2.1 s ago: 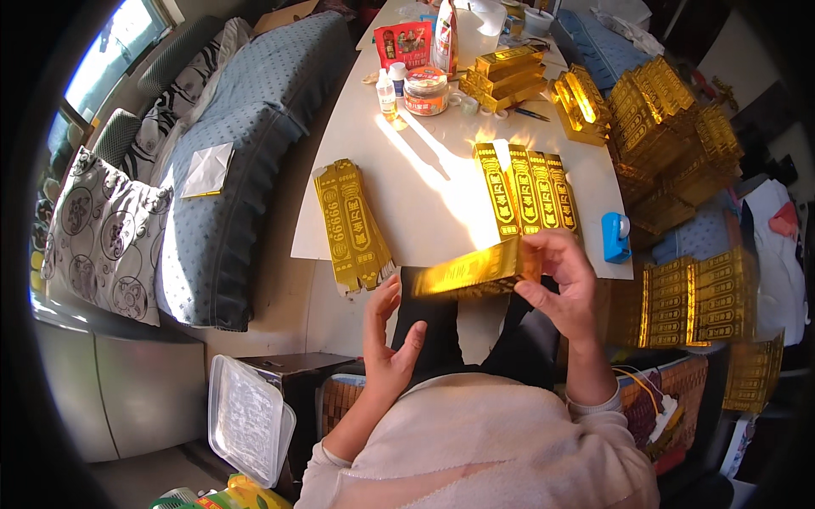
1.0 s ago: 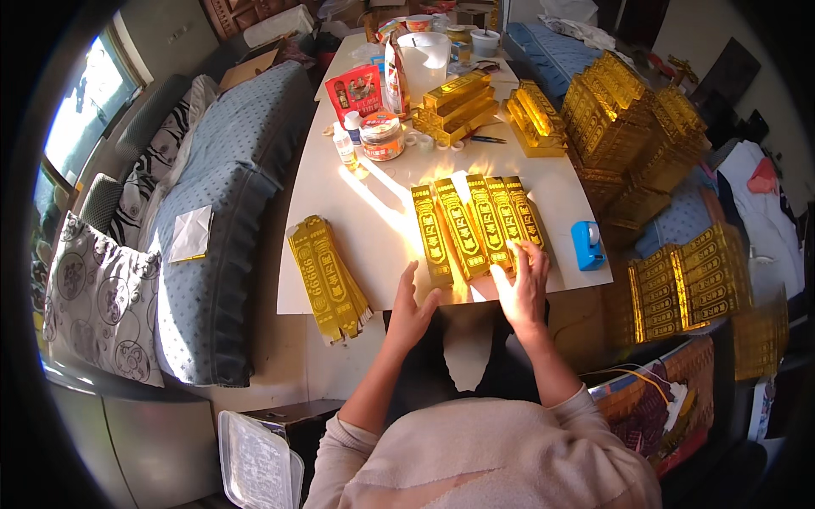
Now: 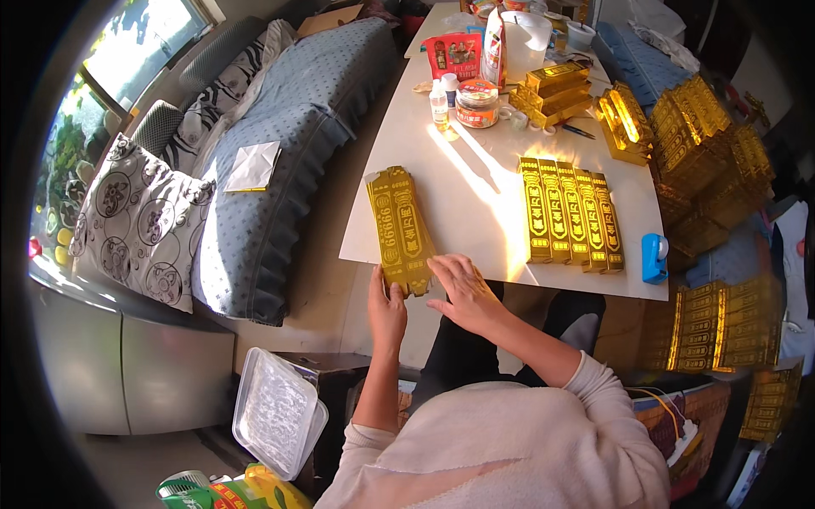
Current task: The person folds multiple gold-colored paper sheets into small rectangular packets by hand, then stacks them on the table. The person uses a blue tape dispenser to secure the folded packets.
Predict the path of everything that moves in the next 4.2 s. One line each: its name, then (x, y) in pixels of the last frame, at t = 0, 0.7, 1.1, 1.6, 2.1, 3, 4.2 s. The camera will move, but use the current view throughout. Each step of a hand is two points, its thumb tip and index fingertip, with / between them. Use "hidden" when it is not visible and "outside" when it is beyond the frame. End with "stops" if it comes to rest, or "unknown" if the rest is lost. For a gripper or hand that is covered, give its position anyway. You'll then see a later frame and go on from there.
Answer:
gold paper box blank: (400, 229) (397, 226) (419, 242) (446, 250) (468, 258) (482, 276) (456, 306)
left hand: (394, 283)/(380, 265) (353, 283)/(345, 262) (392, 255)/(429, 236) (452, 263)/(479, 259) (470, 256)/(477, 249) (492, 273)/(487, 268) (474, 292)/(434, 250)
right hand: (433, 301)/(436, 261) (421, 276)/(423, 272) (459, 321)/(464, 315) (493, 316)/(482, 292) (501, 330)/(491, 306) (491, 316)/(493, 288) (471, 361)/(477, 329)

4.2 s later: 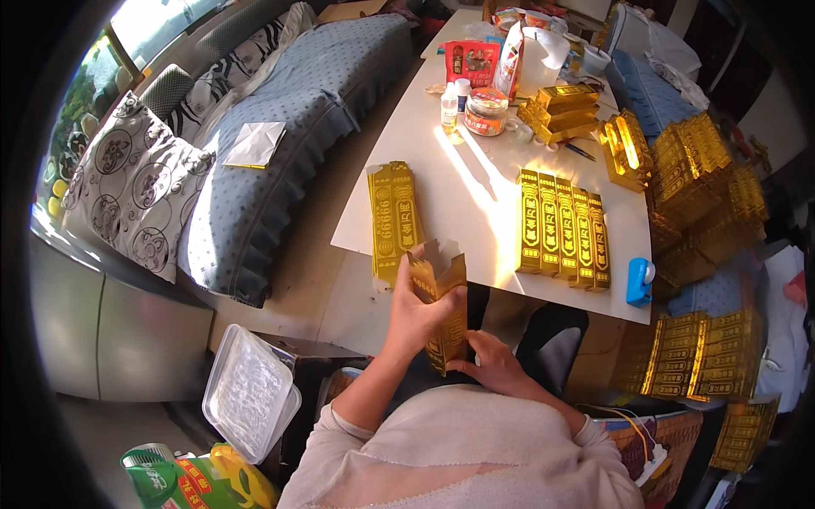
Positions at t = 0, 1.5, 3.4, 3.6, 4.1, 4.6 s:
gold paper box blank: (442, 305) (440, 341) (460, 348) (462, 349) (480, 352) (460, 310)
left hand: (462, 291)/(427, 247) (439, 333)/(461, 281) (481, 366)/(463, 328) (482, 368)/(466, 329) (490, 414)/(495, 372) (420, 317)/(421, 278)
right hand: (451, 362)/(459, 331) (446, 355)/(448, 321) (470, 341)/(482, 333) (472, 343)/(485, 335) (502, 317)/(477, 309) (457, 340)/(456, 299)

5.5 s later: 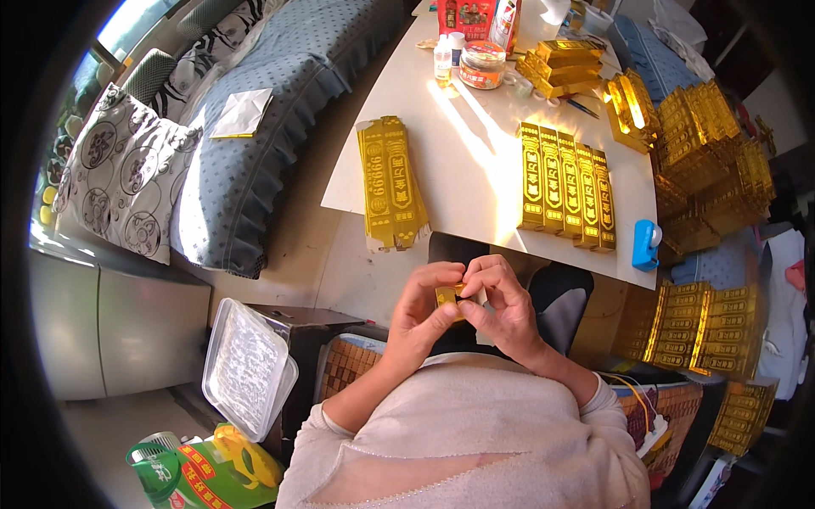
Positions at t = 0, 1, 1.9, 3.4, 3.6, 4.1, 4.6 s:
gold paper box blank: (456, 300) (464, 313) (464, 317) (515, 274) (526, 213) (478, 176) (497, 162)
left hand: (457, 306)/(455, 273) (471, 315)/(473, 298) (491, 346)/(471, 299) (465, 299)/(464, 257) (461, 245)/(451, 202) (486, 223)/(472, 192) (492, 209)/(495, 183)
right hand: (458, 308)/(465, 292) (484, 301)/(485, 293) (475, 309)/(485, 299) (559, 294)/(571, 250) (546, 269)/(585, 246) (538, 242)/(560, 227) (566, 256)/(591, 225)

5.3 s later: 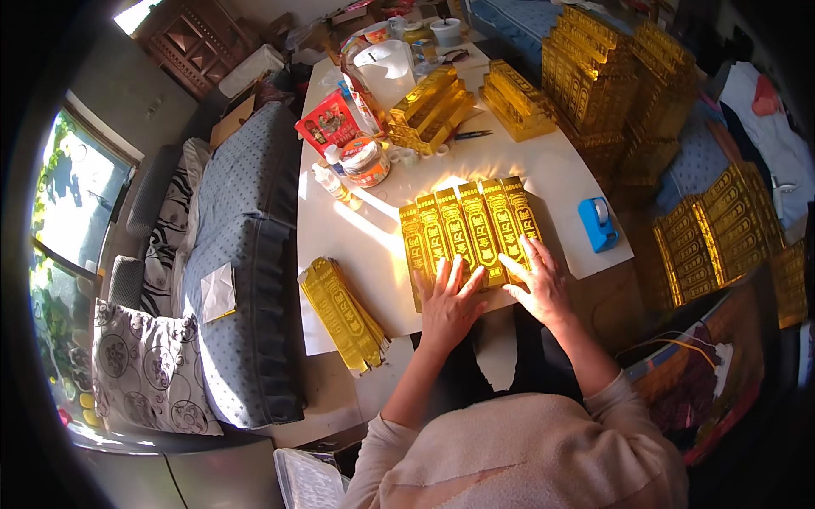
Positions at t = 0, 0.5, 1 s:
left hand: (484, 304)/(483, 271) (479, 304)/(481, 271) (396, 310)/(383, 286)
right hand: (509, 287)/(504, 257) (512, 285)/(506, 255) (500, 301)/(499, 269)

